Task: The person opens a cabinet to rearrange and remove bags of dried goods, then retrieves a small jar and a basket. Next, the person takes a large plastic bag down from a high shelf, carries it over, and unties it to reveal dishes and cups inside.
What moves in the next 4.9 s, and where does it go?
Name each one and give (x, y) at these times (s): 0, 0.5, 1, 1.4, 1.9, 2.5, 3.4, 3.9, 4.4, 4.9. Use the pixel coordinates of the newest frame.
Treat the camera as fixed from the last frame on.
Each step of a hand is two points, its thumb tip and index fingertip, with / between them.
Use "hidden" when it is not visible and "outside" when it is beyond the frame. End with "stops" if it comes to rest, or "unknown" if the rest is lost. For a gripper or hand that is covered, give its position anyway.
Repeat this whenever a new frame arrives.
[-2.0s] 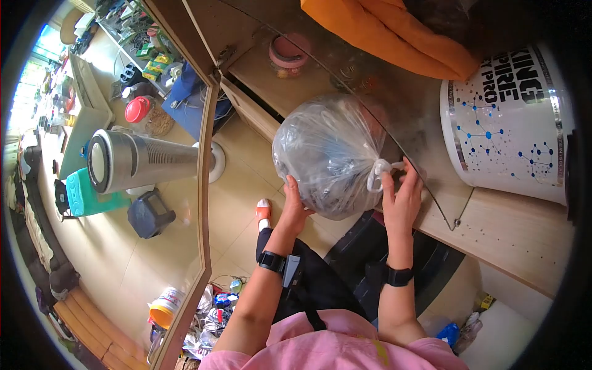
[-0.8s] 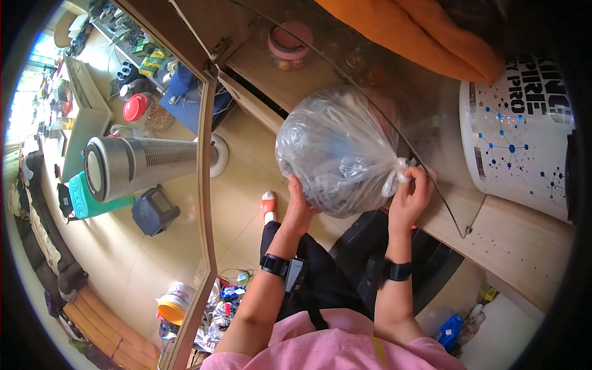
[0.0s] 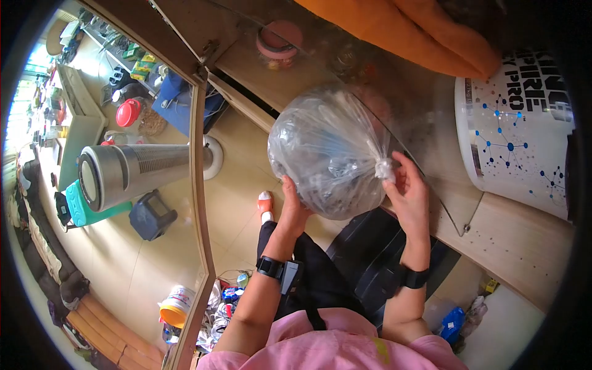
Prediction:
large clear plastic bag of dishes: (329, 153) (330, 151) (331, 150) (333, 150) (335, 152) (332, 154) (336, 271) (362, 267) (364, 258) (368, 258)
left hand: (282, 175)/(304, 170) (282, 175)/(303, 175) (283, 173)/(302, 173) (282, 174)/(303, 172) (280, 168)/(304, 164) (273, 168)/(291, 165) (272, 265)/(284, 258) (335, 246)/(329, 245) (348, 233)/(335, 235) (359, 238)/(351, 234)
right hand: (386, 177)/(393, 160) (409, 174)/(410, 176) (398, 174)/(404, 156) (398, 215)/(408, 206) (416, 266)/(416, 253) (412, 178)/(402, 195) (383, 320)/(360, 322) (372, 293)/(370, 294) (378, 283)/(371, 282) (377, 281)/(369, 279)

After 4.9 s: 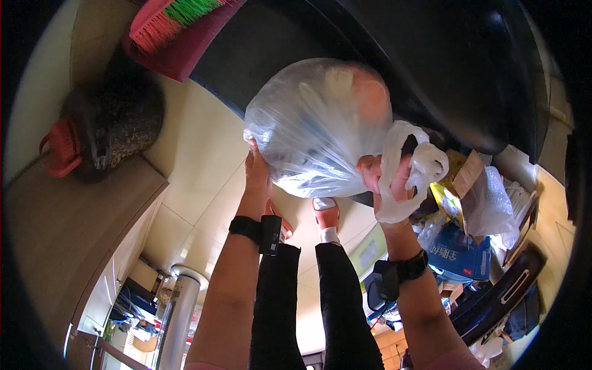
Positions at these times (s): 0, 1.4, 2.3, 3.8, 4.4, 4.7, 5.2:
large clear plastic bag of dishes: (319, 128) (347, 152) (327, 128) (339, 122) (328, 133) (333, 132) (336, 129)
left hand: (253, 141)/(262, 138) (344, 237)/(355, 220) (248, 99)/(234, 85) (265, 76)/(264, 66) (295, 202)/(295, 176) (296, 177)/(294, 155) (317, 165)/(313, 159)
right hand: (403, 160)/(381, 180) (397, 229)/(392, 220) (380, 113)/(386, 92) (412, 134)/(407, 113) (394, 166)/(387, 160) (392, 156)/(392, 157) (355, 124)/(370, 126)

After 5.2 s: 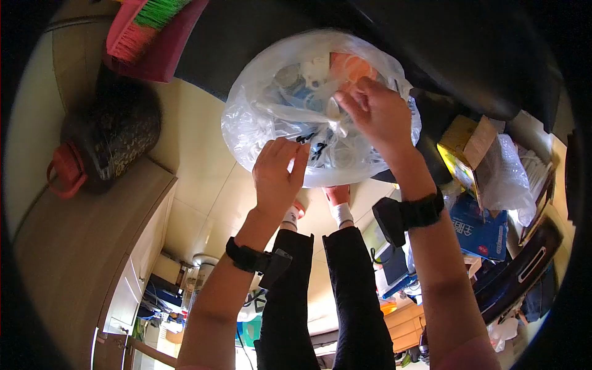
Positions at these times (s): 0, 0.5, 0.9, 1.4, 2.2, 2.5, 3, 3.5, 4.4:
large clear plastic bag of dishes: (320, 106) (324, 108) (328, 107) (327, 112) (333, 120) (333, 120) (321, 114) (327, 111) (314, 101)
left hand: (304, 146)/(299, 141) (319, 132)/(316, 123) (333, 141)/(315, 134) (288, 118)/(292, 110) (190, 145)/(200, 141) (213, 152)/(226, 143) (200, 125)/(206, 120) (291, 100)/(292, 83) (246, 31)/(267, 43)
right hand: (340, 98)/(357, 98) (399, 140)/(402, 133) (338, 134)/(347, 121) (401, 147)/(407, 144) (367, 196)/(371, 176) (300, 166)/(298, 132) (384, 159)/(396, 143) (366, 125)/(368, 100) (375, 61)/(372, 54)

